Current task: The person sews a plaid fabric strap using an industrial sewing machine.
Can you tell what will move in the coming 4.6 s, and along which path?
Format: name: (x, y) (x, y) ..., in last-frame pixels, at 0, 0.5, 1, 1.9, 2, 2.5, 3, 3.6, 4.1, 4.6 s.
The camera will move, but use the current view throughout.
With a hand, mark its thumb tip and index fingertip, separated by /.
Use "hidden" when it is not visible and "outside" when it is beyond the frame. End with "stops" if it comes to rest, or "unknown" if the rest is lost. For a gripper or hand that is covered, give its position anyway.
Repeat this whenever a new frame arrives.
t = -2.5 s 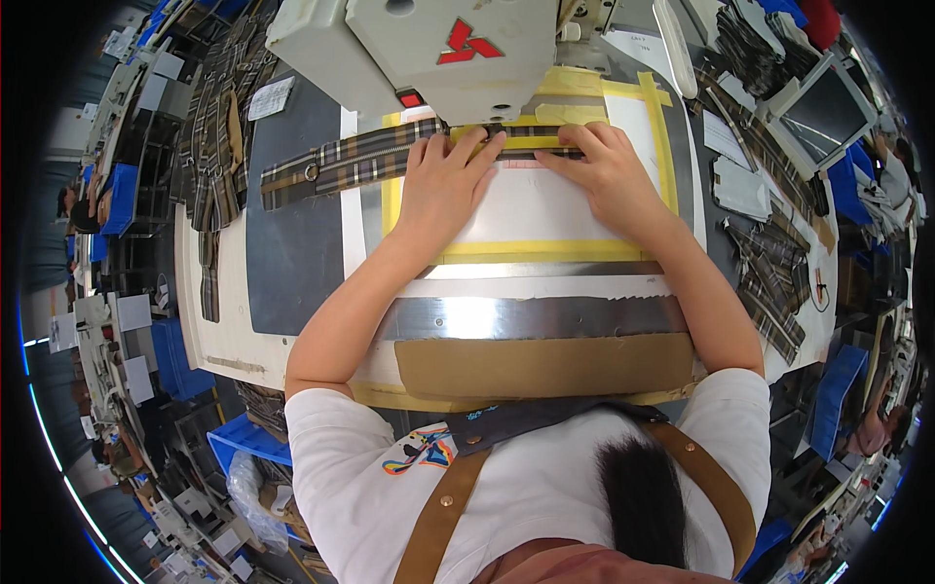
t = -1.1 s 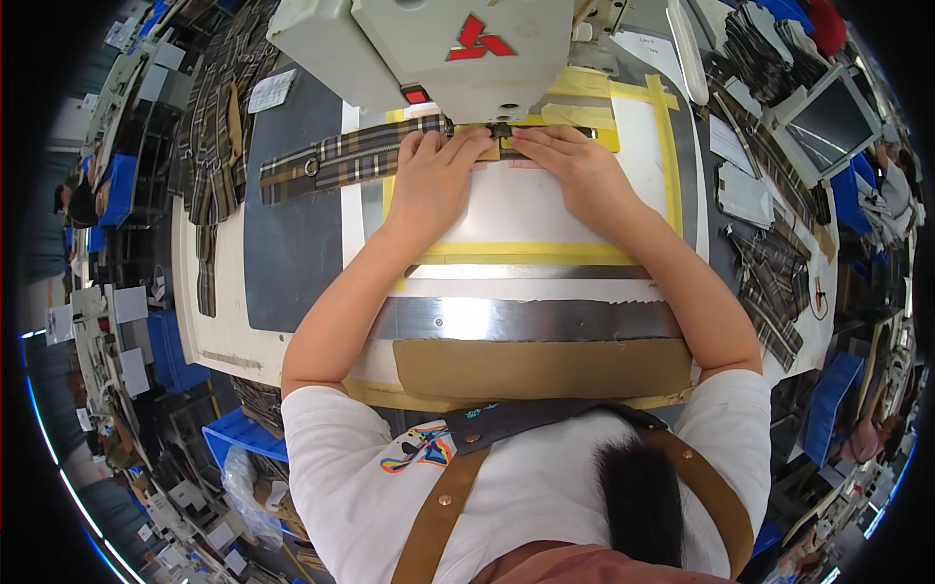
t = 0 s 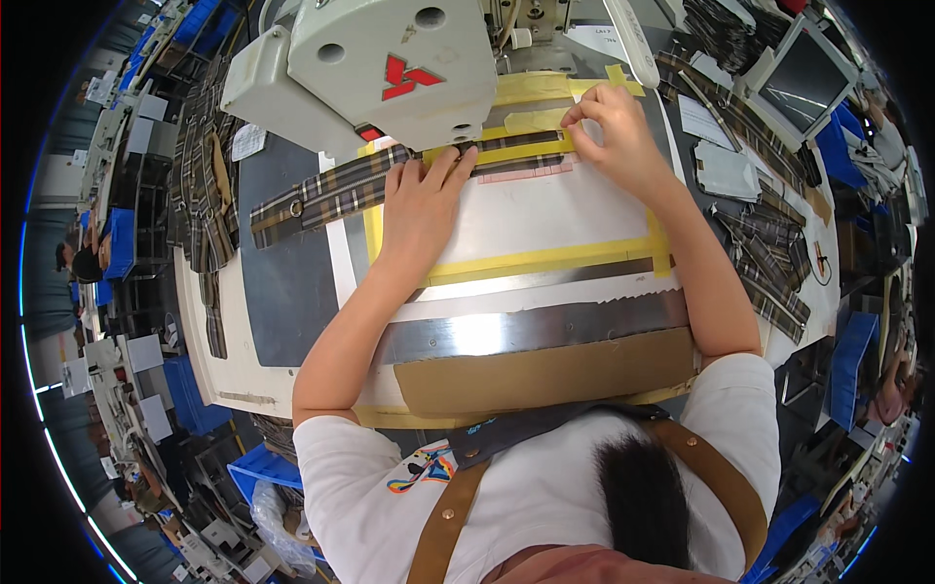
right hand: (580, 125)/(575, 124) (557, 132)/(567, 133) (571, 124)/(570, 128) (577, 125)/(577, 129) (573, 128)/(572, 133) (568, 127)/(571, 133) (573, 130)/(572, 133) (580, 131)/(573, 130) (564, 131)/(568, 129) (562, 118)/(567, 114)

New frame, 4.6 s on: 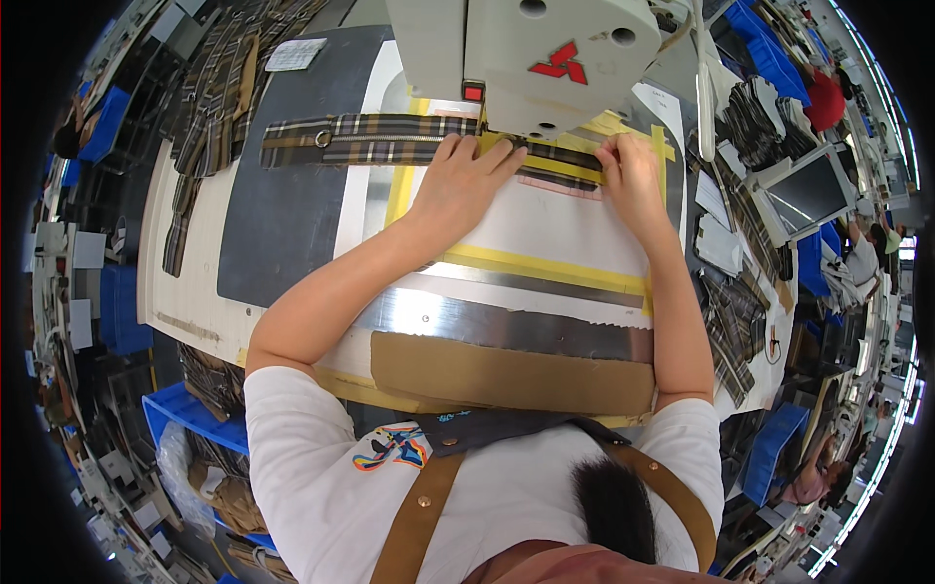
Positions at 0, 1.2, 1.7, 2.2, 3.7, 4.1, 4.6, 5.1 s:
left hand: (486, 179)/(519, 151) (483, 177)/(516, 151) (485, 174)/(517, 148) (481, 171)/(497, 158) (483, 173)/(521, 148) (481, 175)/(517, 149) (481, 175)/(515, 149) (463, 171)/(500, 153)
right hand: (600, 153)/(606, 151) (644, 193)/(603, 183) (567, 153)/(573, 142) (570, 152)/(576, 148) (626, 183)/(594, 173) (627, 169)/(598, 149) (564, 189)/(533, 158) (550, 189)/(534, 162)

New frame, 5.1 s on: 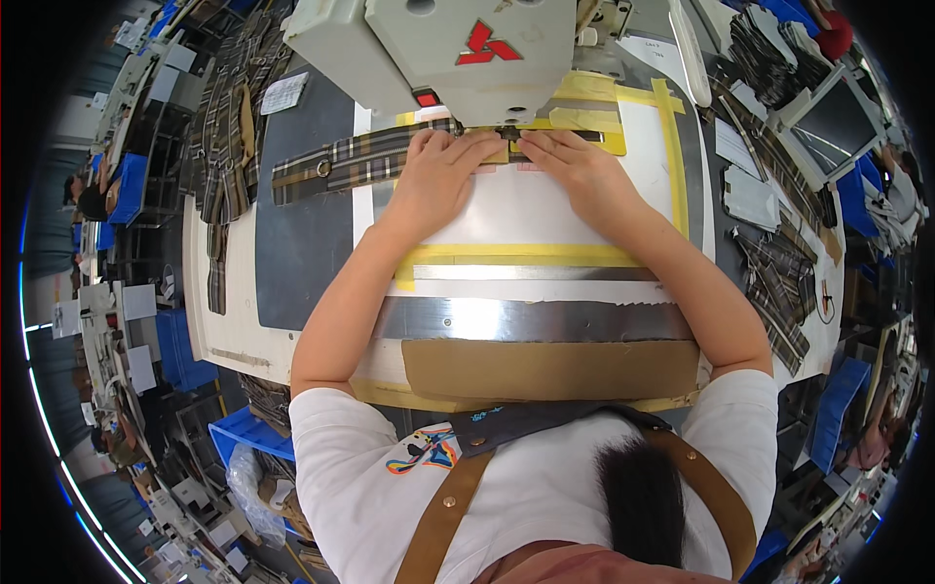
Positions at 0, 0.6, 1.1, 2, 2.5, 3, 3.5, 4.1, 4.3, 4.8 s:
white sewing template with yellow tape: (536, 201) (533, 200) (532, 198) (530, 197) (531, 197) (532, 195) (531, 194) (525, 196) (521, 195) (516, 196)
yellow slotted template flap: (565, 145) (564, 143) (564, 141) (562, 139) (563, 139) (564, 137) (563, 138) (554, 138) (551, 138) (539, 142)
left hand: (464, 169)/(496, 144) (473, 170)/(505, 142) (482, 172)/(512, 146) (486, 172)/(513, 145) (487, 172)/(515, 145) (487, 171)/(514, 144) stops

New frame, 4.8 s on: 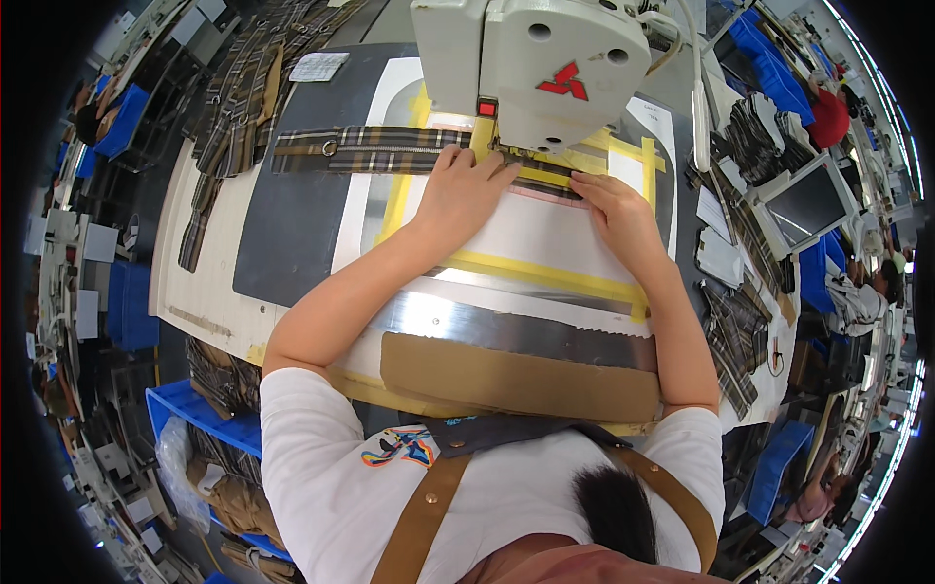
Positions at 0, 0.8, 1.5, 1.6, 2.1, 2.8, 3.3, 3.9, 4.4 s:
plaid fabric strap: (419, 150) (411, 148) (406, 147) (403, 149) (392, 147) (382, 146) (375, 144) (377, 144) (383, 145)
white sewing template with yellow tape: (517, 219) (508, 219) (502, 216) (500, 216) (493, 215) (481, 214) (474, 213) (472, 214) (484, 210)
yellow slotted template flap: (548, 175) (531, 173) (523, 170) (520, 169) (513, 171) (503, 167) (495, 165) (497, 165) (508, 167)
left hand: (490, 186)/(515, 166) (478, 182)/(499, 162) (469, 185)/(486, 158) (466, 183)/(484, 157) (460, 183)/(475, 157) (450, 181)/(464, 155) (441, 176)/(457, 154) (444, 180)/(459, 154) (451, 179)/(466, 156)
right hand: (592, 201)/(576, 182) (578, 204)/(564, 180) (567, 202)/(548, 176) (564, 201)/(550, 179) (568, 199)/(552, 181) (558, 198)/(542, 176) (551, 202)/(536, 179) (557, 204)/(539, 182) (560, 199)/(546, 180)

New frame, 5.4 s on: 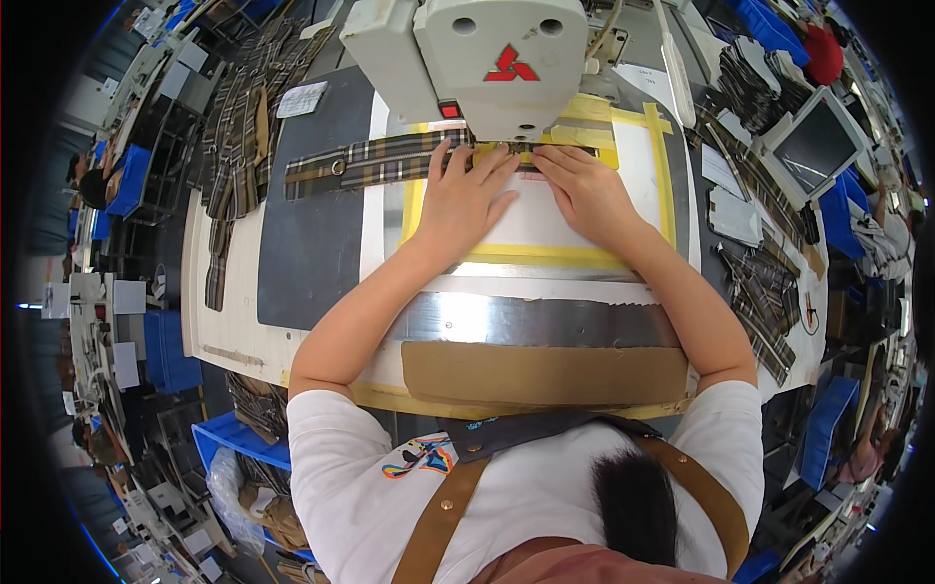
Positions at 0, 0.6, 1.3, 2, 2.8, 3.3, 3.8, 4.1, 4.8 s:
white sewing template with yellow tape: (535, 206) (534, 204) (535, 202) (533, 203) (531, 205) (523, 203) (515, 205) (514, 204) (503, 203)
yellow slotted template flap: (560, 156) (561, 155) (560, 152) (560, 154) (558, 155) (540, 157) (530, 157) (527, 156) (521, 156)
left hand: (512, 195)/(516, 156) (511, 196)/(513, 159) (510, 193)/(512, 157) (509, 193)/(514, 157) (505, 194)/(511, 159) (498, 191)/(502, 159) (493, 190)/(494, 160) (497, 193)/(500, 156) (493, 187)/(492, 158)
right hand: (553, 177)/(539, 158) (557, 181)/(539, 158) (555, 176)/(540, 155) (553, 175)/(538, 156) (555, 178)/(538, 158) (567, 174)/(550, 159) (578, 175)/(560, 160) stops

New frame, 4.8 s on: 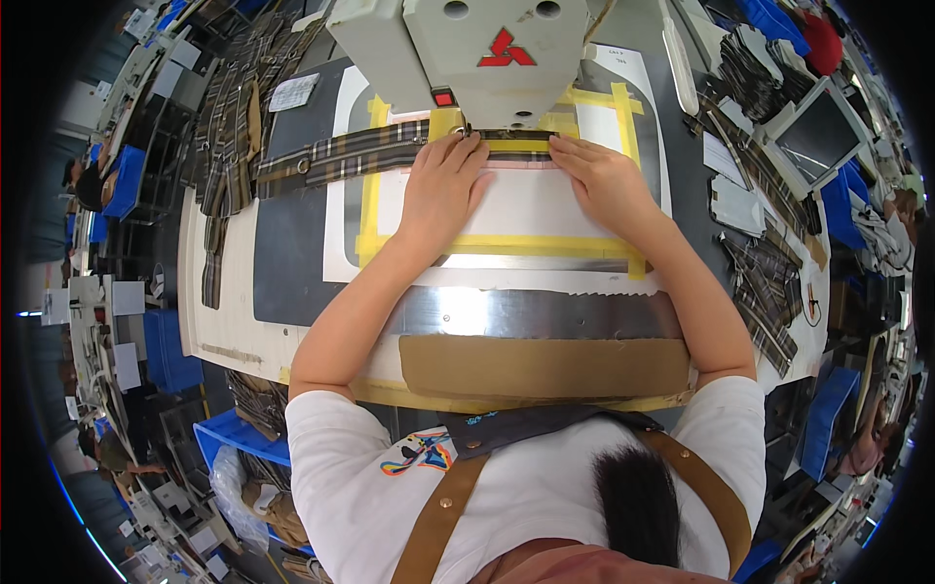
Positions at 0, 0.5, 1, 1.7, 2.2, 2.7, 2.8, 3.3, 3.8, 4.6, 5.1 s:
plaid fabric strap: (397, 146) (392, 146) (383, 147) (376, 148) (371, 148) (368, 149) (366, 150) (378, 152) (435, 174) (463, 179) (460, 175)
white sewing template with yellow tape: (501, 193) (494, 193) (485, 194) (473, 195) (466, 196) (470, 195) (468, 195) (479, 197) (554, 234) (580, 242) (580, 242)
yellow slotted template flap: (519, 145) (507, 144) (509, 144) (506, 143) (499, 143) (502, 144) (500, 144) (513, 148) (576, 170) (617, 123) (619, 116)
left hand: (490, 176)/(489, 147) (488, 188)/(494, 154) (495, 180)/(489, 147) (491, 176)/(482, 151) (481, 168)/(472, 151) (482, 169)/(476, 151) (482, 168)/(473, 152) (487, 176)/(483, 156) (500, 216)/(517, 191) (506, 220)/(518, 156) (498, 204)/(505, 160)
right hand: (576, 168)/(556, 151) (574, 173)/(548, 156) (569, 176)/(539, 155) (571, 174)/(539, 156) (571, 178)/(528, 158) (567, 173)/(532, 157) (566, 172)/(531, 156) (574, 162)/(552, 159) (620, 188)/(618, 180) (664, 148)/(664, 120) (605, 208)/(597, 192)

